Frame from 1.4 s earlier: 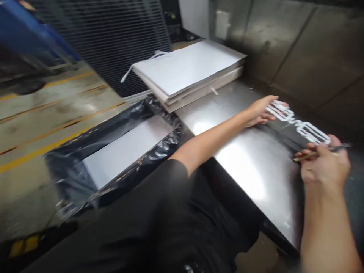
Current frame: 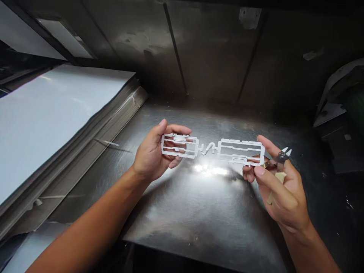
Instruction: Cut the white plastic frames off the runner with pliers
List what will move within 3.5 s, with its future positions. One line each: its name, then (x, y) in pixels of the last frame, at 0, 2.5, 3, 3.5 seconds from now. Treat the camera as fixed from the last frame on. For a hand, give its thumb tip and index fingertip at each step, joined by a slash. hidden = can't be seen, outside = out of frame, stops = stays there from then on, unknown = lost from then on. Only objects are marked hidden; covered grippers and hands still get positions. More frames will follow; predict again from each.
white plastic frame: (180, 146) (182, 142) stops
white plastic frame: (241, 152) (230, 151) (220, 153) (226, 154)
cutting pliers with beige handles: (279, 167) (266, 161) hidden hidden
left hand: (172, 116)/(188, 134) (139, 108)/(185, 130) (158, 116)/(202, 137) (163, 119)/(197, 138)
right hand: (257, 164)/(261, 139) (254, 159)/(249, 153) unknown

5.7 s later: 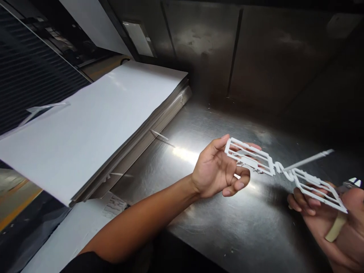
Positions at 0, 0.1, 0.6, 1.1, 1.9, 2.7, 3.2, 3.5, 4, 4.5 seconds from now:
white plastic frame: (250, 157) (249, 157) (244, 151) (247, 149) (247, 152) (260, 157) (245, 152) (248, 151) (247, 164) (250, 168)
white plastic frame: (320, 190) (318, 190) (316, 190) (316, 188) (310, 194) (340, 182) (310, 160) (317, 143) (316, 159) (333, 169)
white S-shaped plastic runner: (284, 171) (283, 171) (276, 167) (273, 166) (265, 168) (290, 168) (271, 155) (278, 147) (279, 161) (286, 168)
cutting pliers with beige handles: hidden (342, 204) (352, 206) (359, 209) outside outside (362, 199) (310, 201) (290, 205) (282, 196)
left hand: (231, 133)/(262, 153) (231, 135)/(260, 150) (227, 133)/(253, 147) (230, 130)/(250, 147) (234, 147)/(241, 147) (247, 137)/(248, 157) (239, 157)/(242, 143) (251, 155)/(245, 140) (253, 165)/(248, 155) (253, 171)/(253, 159)

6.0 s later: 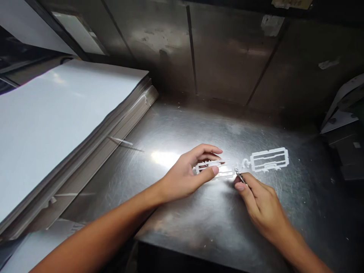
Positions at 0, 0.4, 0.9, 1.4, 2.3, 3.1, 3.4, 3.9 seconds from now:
white plastic frame: (215, 170) (186, 209) stops
white plastic frame: (270, 159) (237, 174) (218, 146) (221, 164) (218, 160) (220, 162) stops
white S-shaped plastic runner: (243, 165) (229, 169) (211, 175) (249, 170) (249, 160) stops
cutting pliers with beige handles: (241, 179) (214, 202) (235, 198) (272, 174) (245, 176) (245, 176) (246, 177) (245, 173)
left hand: (222, 165)/(221, 155) (229, 174)/(228, 174) (221, 156)/(210, 158) (227, 171)/(221, 168) (224, 161)/(217, 166) (225, 164)/(219, 168) stops
right hand: (237, 181)/(237, 191) (211, 210)/(218, 212) (221, 200)/(225, 196) (251, 171)/(252, 173) (246, 180)/(252, 153) (244, 180)/(256, 151) (243, 180)/(262, 150) (245, 177)/(256, 151)

